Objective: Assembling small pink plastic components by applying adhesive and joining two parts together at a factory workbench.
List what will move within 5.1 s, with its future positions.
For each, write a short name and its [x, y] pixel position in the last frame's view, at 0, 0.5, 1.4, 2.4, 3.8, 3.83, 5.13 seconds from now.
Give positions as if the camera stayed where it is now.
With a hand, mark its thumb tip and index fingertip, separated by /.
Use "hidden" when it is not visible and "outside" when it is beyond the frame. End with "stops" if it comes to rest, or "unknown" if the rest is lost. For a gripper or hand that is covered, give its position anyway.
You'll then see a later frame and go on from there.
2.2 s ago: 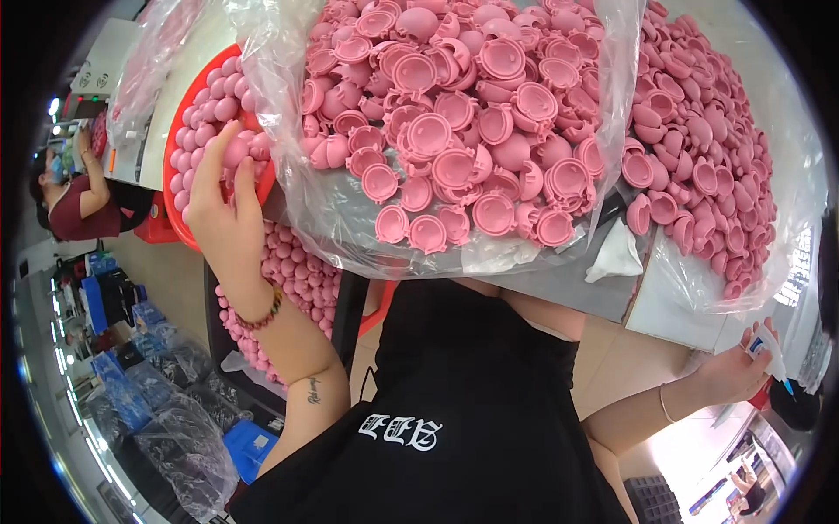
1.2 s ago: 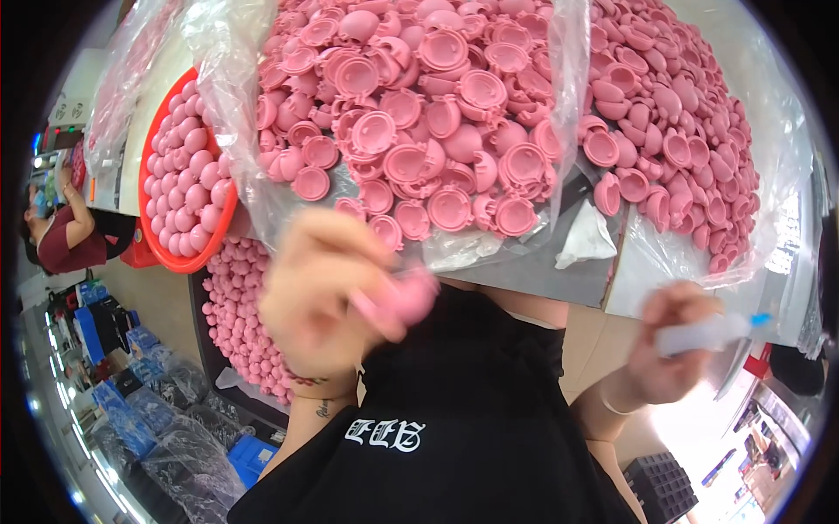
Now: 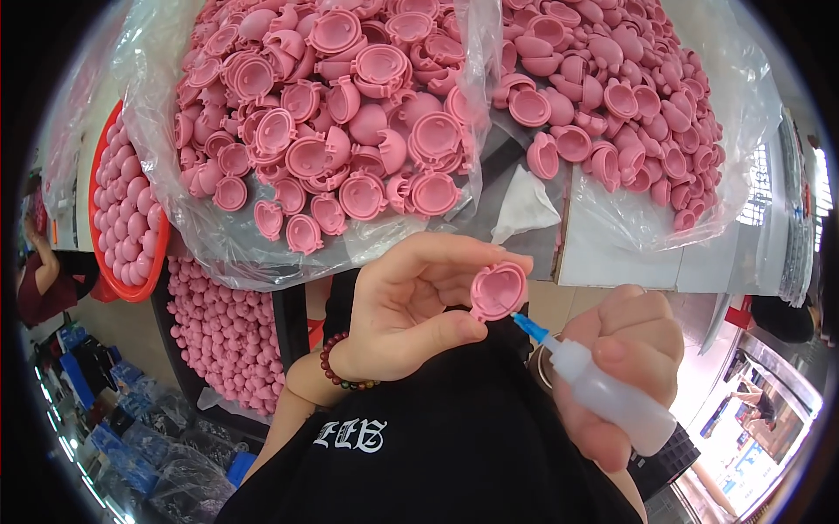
glue bottle with blue nozzle: [612, 397] [619, 402] [605, 400] [719, 255] stops
pink rimmed half-shell: [498, 291] [504, 297] [486, 289] [473, 297] [525, 307] [524, 307] [528, 337]
pink domed half-shell: hidden hidden hidden [664, 200] [541, 307] [540, 307] [538, 339]
left hand: [482, 333]/[489, 249] [496, 348]/[492, 255] [486, 347]/[461, 252] [467, 341]/[450, 269] [515, 350]/[522, 283] [515, 350]/[521, 283] [527, 369]/[541, 301]
right hand: [596, 491]/[607, 342] [601, 492]/[607, 340] [598, 476]/[602, 340] [659, 206]/[682, 190] [525, 343]/[551, 273] [525, 341]/[552, 272] [573, 351]/[542, 327]

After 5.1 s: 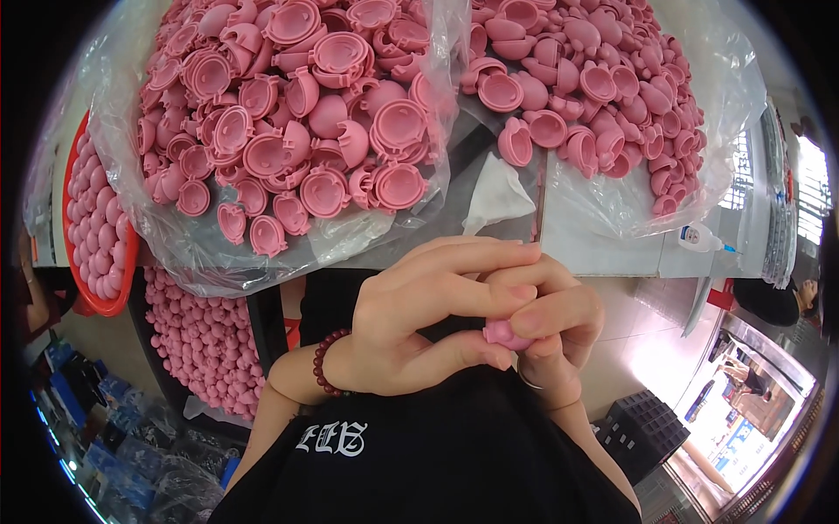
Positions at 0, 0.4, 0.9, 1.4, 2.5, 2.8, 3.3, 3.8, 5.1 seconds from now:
glue bottle with blue nozzle: [700, 238] [700, 238] [702, 239] [718, 260] [544, 351] [554, 320] [615, 280] [579, 390] [710, 257]
pink rimmed half-shell: [501, 333] [515, 326] [465, 314] [90, 216] hidden hidden hidden hidden hidden
pink domed half-shell: [511, 334] [520, 327] [468, 314] [90, 215] hidden hidden hidden hidden hidden
pink rimmed half-shell: [193, 198] [193, 198] [193, 198] [193, 198] [426, 304] [454, 289] [457, 277] [466, 286] [443, 285]
left hand: [502, 366]/[513, 294] [510, 351]/[514, 293] [486, 374]/[482, 281] [104, 205]/[80, 184] [451, 335]/[439, 272] [451, 309]/[466, 262] [449, 329]/[459, 233] [465, 335]/[451, 238] [450, 347]/[429, 248]
right hand: [550, 346]/[515, 322] [529, 392]/[574, 257] [709, 250]/[719, 253] [727, 264]/[726, 244] [552, 411]/[520, 316] [530, 371]/[517, 292] [626, 318]/[618, 223] [574, 477]/[563, 324] [711, 266]/[726, 259]

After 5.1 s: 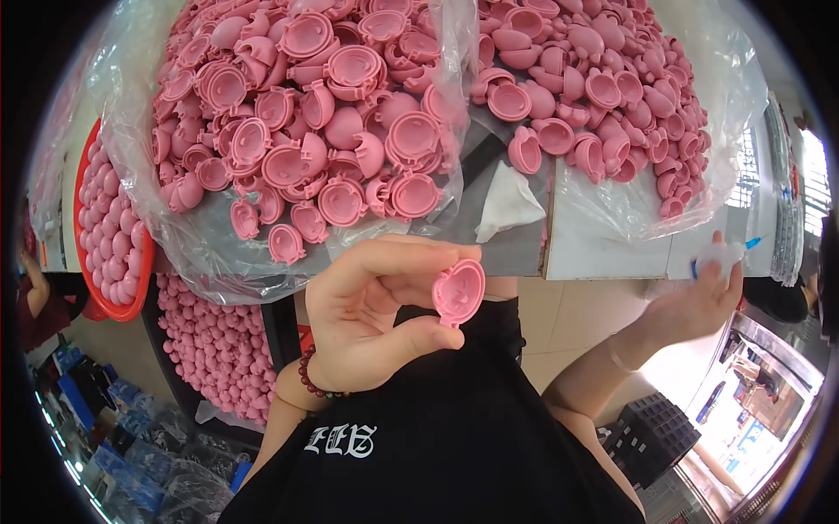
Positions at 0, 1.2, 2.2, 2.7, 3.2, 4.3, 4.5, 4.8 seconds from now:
glue bottle with blue nozzle: [718, 259] [716, 241] [716, 241] [716, 241] [716, 241] [723, 262] [721, 257] [716, 274]
pink rimmed half-shell: [459, 291] [472, 291] [501, 306] [498, 317] [507, 332] [143, 208] [127, 211] hidden
pink domed half-shell: hidden [622, 236] [512, 302] [508, 316] [518, 333] [117, 228] [112, 222] hidden
left hand: [466, 351]/[445, 256] [474, 338]/[474, 260] [504, 371]/[483, 279] [509, 354]/[524, 286] [509, 384]/[527, 296] [135, 225]/[116, 205] [124, 218]/[104, 202] [121, 221]/[87, 218]
right hand: [719, 268]/[734, 261] [604, 258]/[626, 219] [494, 324]/[522, 271] [497, 345]/[508, 304] [538, 349]/[522, 327] [728, 255]/[721, 245] [727, 256]/[723, 235] [726, 280]/[722, 255]

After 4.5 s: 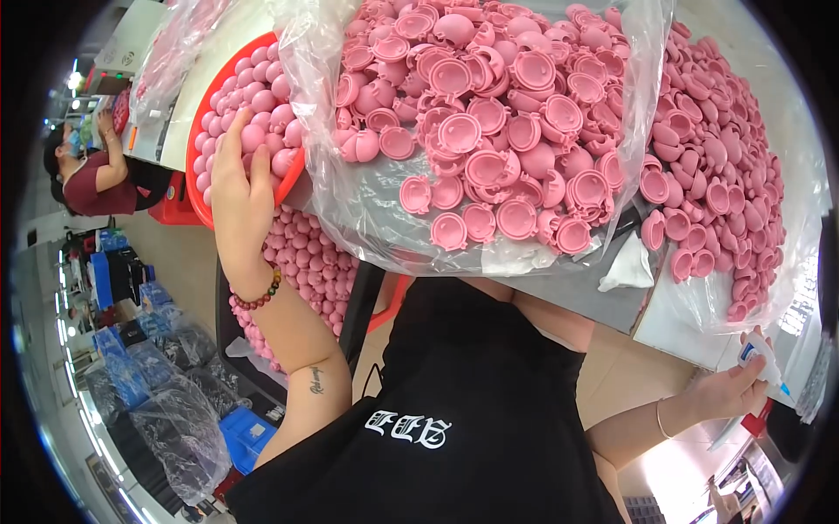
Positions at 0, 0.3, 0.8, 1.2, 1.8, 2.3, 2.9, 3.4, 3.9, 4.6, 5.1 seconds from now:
glue bottle with blue nozzle: [762, 360] [754, 374] [694, 363] [677, 347] [671, 430] [677, 415] [684, 417] [670, 426] [759, 355] [758, 345] [758, 345]
pink rimmed half-shell: [414, 195] [414, 195] [444, 280] [599, 330] [607, 337] [606, 341] [603, 346] [601, 331] [597, 321] [595, 328] [615, 330]
pink domed half-shell: [680, 263] [680, 263] [680, 263] [680, 263] [680, 263] [680, 263] [680, 263] [680, 263] [680, 263] [676, 293] [666, 316]
left hand: [269, 139]/[248, 115] [275, 139]/[233, 119] [417, 261]/[437, 248] [587, 361]/[605, 295] [591, 381]/[604, 305] [588, 386]/[603, 311] [577, 379]/[614, 319] [583, 387]/[597, 306] [574, 363]/[595, 284] [570, 367]/[593, 293] [600, 379]/[609, 298]
right hand: [767, 360]/[768, 342] [760, 380]/[763, 360] [702, 386]/[686, 341] [680, 385]/[681, 311] [627, 502]/[660, 398] [636, 490]/[669, 378] [651, 490]/[682, 380] [641, 492]/[668, 385] [756, 357]/[769, 359] [666, 303]/[685, 272] [661, 336]/[682, 308]

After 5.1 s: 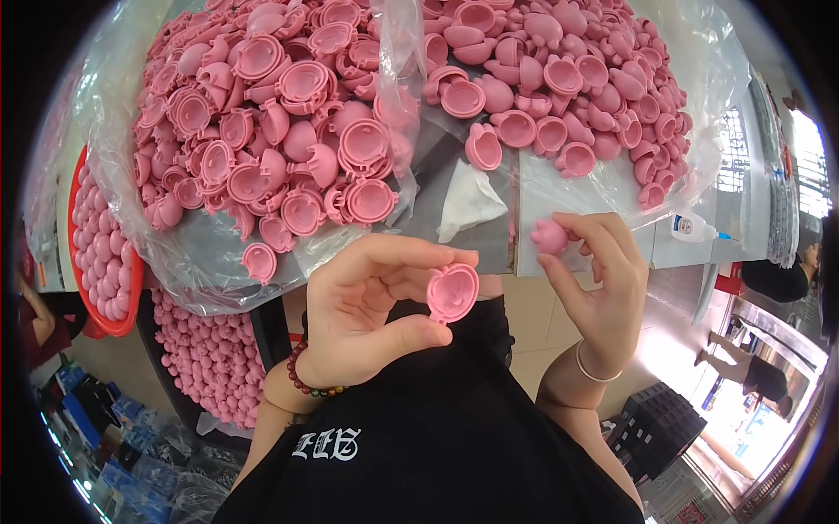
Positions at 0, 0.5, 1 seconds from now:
pink domed half-shell: [549, 236] [471, 291] [451, 280]
left hand: [454, 357]/[436, 254] [463, 333]/[462, 254] [468, 323]/[464, 255]
right hand: [557, 259]/[567, 220] [465, 318]/[483, 262] [644, 278]/[665, 268]

